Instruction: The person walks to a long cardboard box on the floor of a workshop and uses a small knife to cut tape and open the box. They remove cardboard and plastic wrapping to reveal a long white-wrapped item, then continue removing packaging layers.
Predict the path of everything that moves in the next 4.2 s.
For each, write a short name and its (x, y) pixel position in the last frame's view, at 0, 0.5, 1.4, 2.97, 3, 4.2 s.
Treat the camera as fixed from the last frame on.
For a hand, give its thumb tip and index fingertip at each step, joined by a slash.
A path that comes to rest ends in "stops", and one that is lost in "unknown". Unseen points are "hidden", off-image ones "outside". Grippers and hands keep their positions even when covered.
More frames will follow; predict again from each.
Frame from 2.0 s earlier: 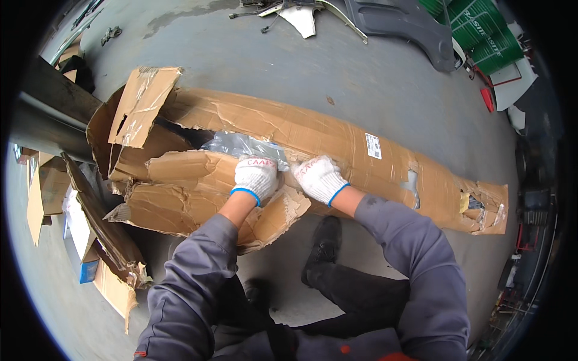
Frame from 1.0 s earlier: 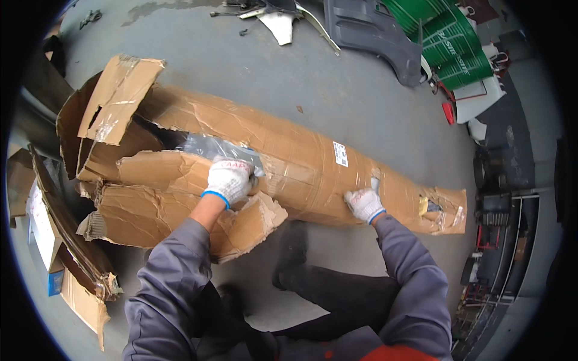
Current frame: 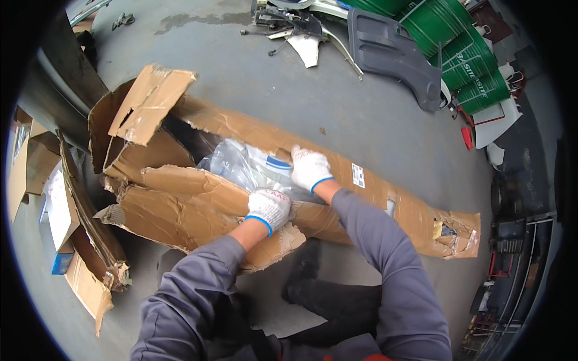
long brown cardboard box: (284, 179) (290, 183) (327, 200) (329, 200) (331, 197) (354, 206)
left hand: (292, 212)/(279, 208) (279, 233)/(275, 234) (304, 224)/(297, 202) (300, 250)/(294, 250) (305, 246)/(298, 245) (348, 204)/(336, 199)
right hand: (298, 166)/(299, 157) (311, 134)/(311, 127) (360, 219)/(363, 219) (390, 159)/(396, 158) (389, 159)/(395, 158) (401, 218)/(402, 219)

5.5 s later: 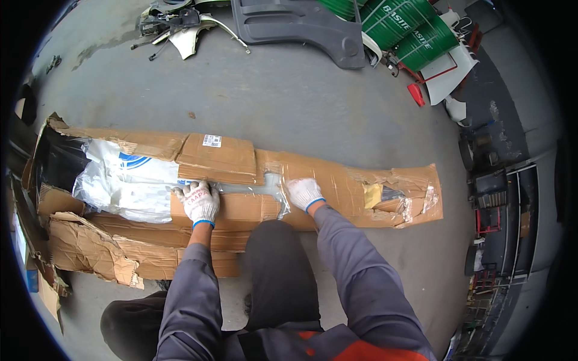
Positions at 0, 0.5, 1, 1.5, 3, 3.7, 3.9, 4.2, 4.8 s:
long brown cardboard box: (246, 191) (220, 193) (208, 192) (217, 191) (244, 198) (230, 197) (245, 191) (252, 196) (262, 200)
small utility knife: hidden hidden hidden hidden (278, 220) (325, 211) (308, 200) (284, 185) (292, 189)
left hand: (214, 189)/(203, 185) (181, 191)/(170, 184) (176, 183)/(175, 188) (175, 184)/(177, 191) (187, 241)/(186, 221) (198, 233)/(197, 229) (194, 233)/(193, 231) (191, 237)/(186, 233) (188, 229)/(182, 232)
right hand: (297, 189)/(298, 191) (280, 195)/(287, 194) (216, 184)/(218, 183) (282, 190)/(285, 189) (276, 224)/(278, 221) (333, 211)/(338, 210) (335, 192)/(337, 193) (294, 190)/(295, 191) (300, 192)/(301, 193)

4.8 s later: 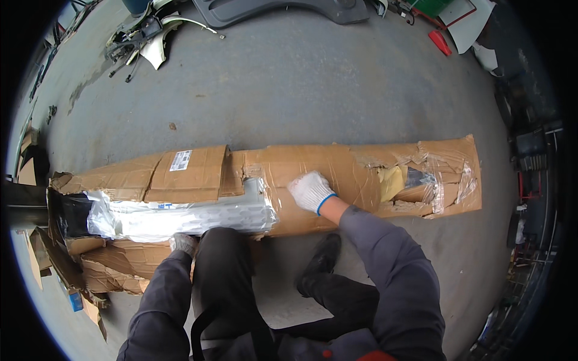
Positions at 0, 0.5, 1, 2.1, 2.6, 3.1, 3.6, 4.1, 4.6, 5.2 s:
long brown cardboard box: (266, 194) (271, 194) (277, 195) (274, 192) (288, 192) (273, 193) (261, 194) (271, 193) (268, 191) (275, 194)
small utility knife: (285, 188) (326, 187) (364, 189) (374, 170) (383, 176) (334, 161) (277, 185) (287, 163) (290, 187) (317, 188)
left hand: (194, 237)/(191, 239) (197, 235)/(192, 238) (194, 238)/(191, 239) (231, 204)/(228, 195) (264, 173)/(267, 177) (269, 186)/(269, 185) (280, 196)/(278, 194) (291, 209)/(283, 200) (300, 204)/(293, 204) (300, 206)/(295, 207)
right hand: (295, 190)/(297, 190) (333, 191)/(338, 190) (373, 192)/(375, 191) (374, 171)/(377, 176) (377, 178)/(378, 181) (338, 169)/(342, 168) (287, 188)/(293, 185) (293, 172)/(295, 169) (301, 194)/(302, 189) (332, 191)/(333, 189)

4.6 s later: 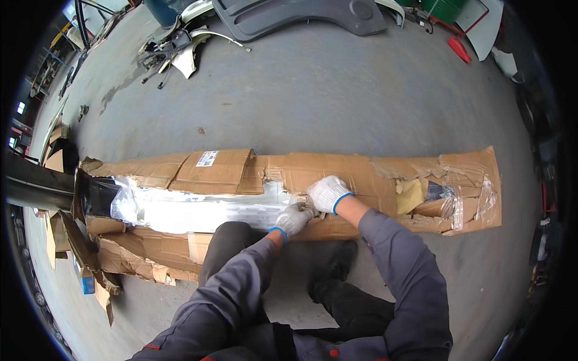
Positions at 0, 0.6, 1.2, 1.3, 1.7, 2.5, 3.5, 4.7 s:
long brown cardboard box: (284, 197) (290, 199) (294, 198) (294, 198) (300, 197) (319, 207) (350, 204) (330, 197)
small utility knife: (305, 194) (331, 195) (312, 194) (318, 195) (367, 197) (382, 211) (380, 207) (353, 191)
left hand: (314, 211)/(309, 211) (313, 213)/(309, 214) (318, 213)/(312, 210) (317, 213)/(310, 211) (318, 224)/(311, 221) (299, 291)/(306, 282) (327, 174)/(339, 150) (334, 207)/(328, 191)
right hand: (315, 201)/(317, 196) (345, 199)/(347, 198) (326, 196)/(328, 195) (330, 195)/(332, 195) (376, 198)/(379, 197) (380, 212)/(376, 213) (383, 214)/(386, 214) (357, 188)/(352, 185)

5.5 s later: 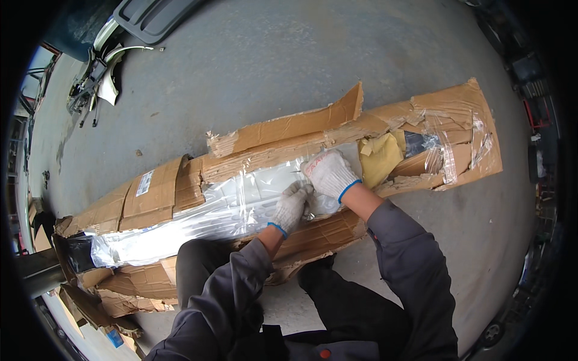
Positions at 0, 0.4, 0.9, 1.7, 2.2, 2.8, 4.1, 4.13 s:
small utility knife: (301, 172) (328, 163) (277, 169) (267, 181) (316, 193) (366, 187) (363, 164) (361, 166)
left hand: (309, 186)/(311, 188) (313, 208)/(316, 206) (240, 206)/(229, 194) (233, 210)/(233, 209) (289, 211)/(282, 181) (291, 225)/(290, 198) (302, 202)/(290, 180) (309, 200)/(295, 181)
right hand: (316, 174)/(314, 169) (340, 171)/(340, 165) (292, 179)/(291, 175) (282, 184)/(282, 180) (325, 202)/(327, 198) (372, 194)/(374, 187) (361, 171)/(359, 178) (360, 172)/(358, 179)

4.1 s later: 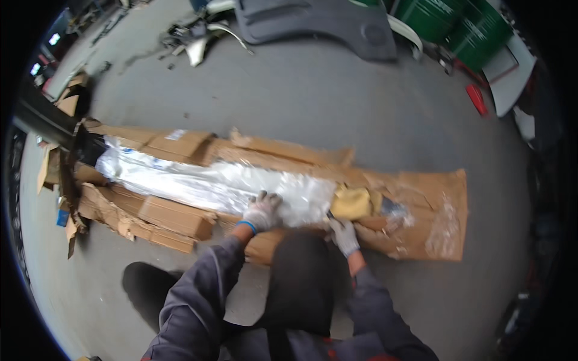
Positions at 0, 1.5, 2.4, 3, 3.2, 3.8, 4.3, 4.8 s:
small utility knife: (331, 217) (358, 208) (387, 212) (405, 214) (434, 220) (436, 220) (410, 215) (418, 204)
left hand: (277, 218)/(275, 199) (330, 216)/(319, 224) (328, 207)/(326, 203) stops
right hand: (327, 221)/(324, 227) (357, 215)/(362, 215) (397, 208)/(399, 207) (413, 215)/(416, 214) (438, 221)/(439, 219) (443, 219)/(443, 217) (422, 218)/(424, 217) (428, 210)/(429, 207)

